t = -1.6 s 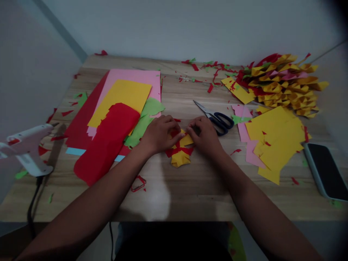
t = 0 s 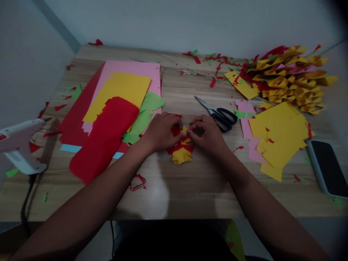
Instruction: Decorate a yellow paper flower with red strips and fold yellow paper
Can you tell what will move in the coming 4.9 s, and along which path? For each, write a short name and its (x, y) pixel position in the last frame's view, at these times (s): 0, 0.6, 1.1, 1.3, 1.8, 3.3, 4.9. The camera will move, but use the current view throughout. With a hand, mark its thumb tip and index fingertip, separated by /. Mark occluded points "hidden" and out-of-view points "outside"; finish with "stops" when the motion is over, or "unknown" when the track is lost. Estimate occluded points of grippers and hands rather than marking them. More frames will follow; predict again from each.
left hand: (184, 134)/(179, 131) (183, 123)/(180, 127) (157, 90)/(149, 117) (160, 101)/(143, 126) (174, 113)/(171, 111) (175, 132)/(176, 128) outside
right hand: (188, 131)/(191, 133) (188, 131)/(189, 132) (188, 129)/(188, 126) (195, 126)/(195, 118) (206, 120)/(204, 114) (186, 133)/(185, 131) (187, 138)/(188, 142)

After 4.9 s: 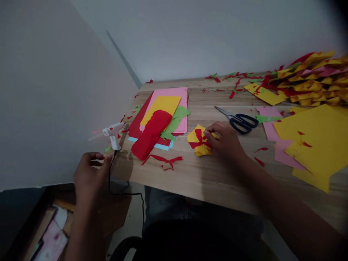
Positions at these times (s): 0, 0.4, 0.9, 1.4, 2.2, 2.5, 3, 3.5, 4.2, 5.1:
white hot glue gun: (114, 133) (114, 132) (87, 129) (9, 120) (229, 160) (218, 149) (207, 141) (209, 144) (209, 146) (220, 134)
left hand: (110, 155)/(103, 158) (120, 141)/(118, 141) unknown
right hand: (205, 132)/(207, 136) (194, 145)/(192, 146) (179, 166)/(176, 158) (162, 168)/(160, 156) (214, 160)/(218, 165) (207, 153)/(217, 162) (199, 146)/(210, 162) (202, 149)/(212, 162) (201, 151)/(210, 159) (193, 151)/(199, 135)

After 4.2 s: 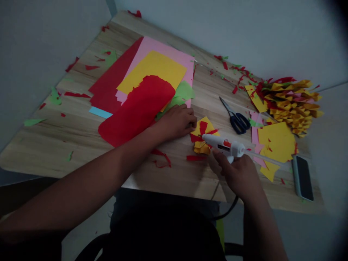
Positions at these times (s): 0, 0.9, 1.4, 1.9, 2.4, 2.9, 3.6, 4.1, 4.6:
white hot glue gun: (225, 146) (275, 145) hidden (50, 100) stops
small red paper strip: (195, 158) (195, 158) (195, 158) (195, 158) (195, 158) (204, 162) (207, 114) (203, 119) (201, 124)
left hand: (193, 128)/(193, 127) (231, 162)/(215, 153) unknown
right hand: (214, 150)/(214, 157) (232, 160)/(237, 137) (178, 191)/(176, 170) (221, 168)/(216, 162) (218, 160)/(213, 155) (226, 166)/(229, 155) (206, 117)/(203, 118) (203, 124)/(201, 124) (204, 125)/(203, 127)

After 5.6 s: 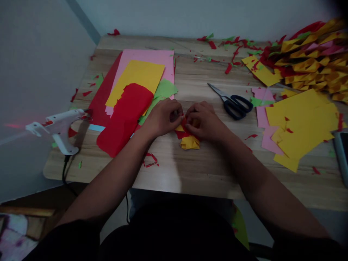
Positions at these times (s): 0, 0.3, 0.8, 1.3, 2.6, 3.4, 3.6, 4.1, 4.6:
small red paper strip: (184, 121) (184, 119) (188, 122) (188, 122) (188, 120) (177, 123) stops
left hand: (180, 118)/(180, 117) (178, 118)/(182, 113) (185, 123)/(187, 121) (182, 123)/(188, 119) (186, 125)/(191, 112) (189, 123)/(191, 109) (177, 94)/(178, 107) (156, 87)/(158, 91) (161, 86)/(159, 114)
right hand: (186, 125)/(188, 126) (185, 125)/(187, 120) (193, 114)/(191, 113) (192, 115)/(189, 114) (192, 115)/(189, 113) (192, 121)/(188, 109) (192, 117)/(188, 107) (191, 115)/(188, 110) (188, 112)/(186, 108)

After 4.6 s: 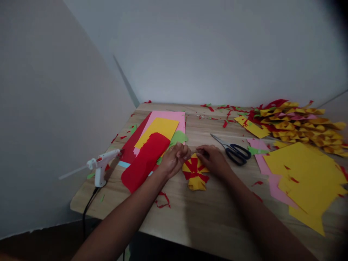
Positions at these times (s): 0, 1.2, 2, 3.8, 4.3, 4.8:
left hand: (181, 140)/(178, 156) outside (156, 259)/outside unknown

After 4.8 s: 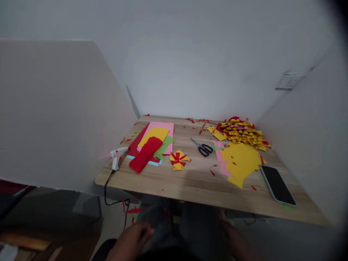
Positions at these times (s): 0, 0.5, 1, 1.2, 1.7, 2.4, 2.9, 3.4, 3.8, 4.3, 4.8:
black-handled scissors: (202, 148) (202, 148) (202, 148) (202, 148) (202, 148) (202, 146) (201, 149) (172, 207) (171, 212) (171, 208) (170, 208)
bright red paper sheet with ragged edge: (146, 154) (146, 154) (146, 154) (146, 154) (150, 150) (144, 147) (144, 140) (150, 164) (157, 170) stops
left hand: (148, 228)/(145, 238) (142, 174)/(139, 180) (152, 204)/(149, 205) (148, 218)/(151, 214) (143, 158)/(143, 156) (135, 149)/(133, 149) (128, 135)/(128, 132) (143, 173)/(145, 172) (163, 186)/(160, 194) (162, 192)/(158, 193) (150, 185)/(143, 175)
right hand: (216, 228)/(210, 224) (195, 188)/(192, 187) (199, 169)/(198, 168) (200, 168)/(198, 168) (201, 169)/(199, 168) (201, 152)/(204, 147) (201, 151)/(203, 148) (172, 212)/(168, 206) (165, 213)/(166, 209) (162, 209)/(165, 208) (163, 211)/(167, 211)

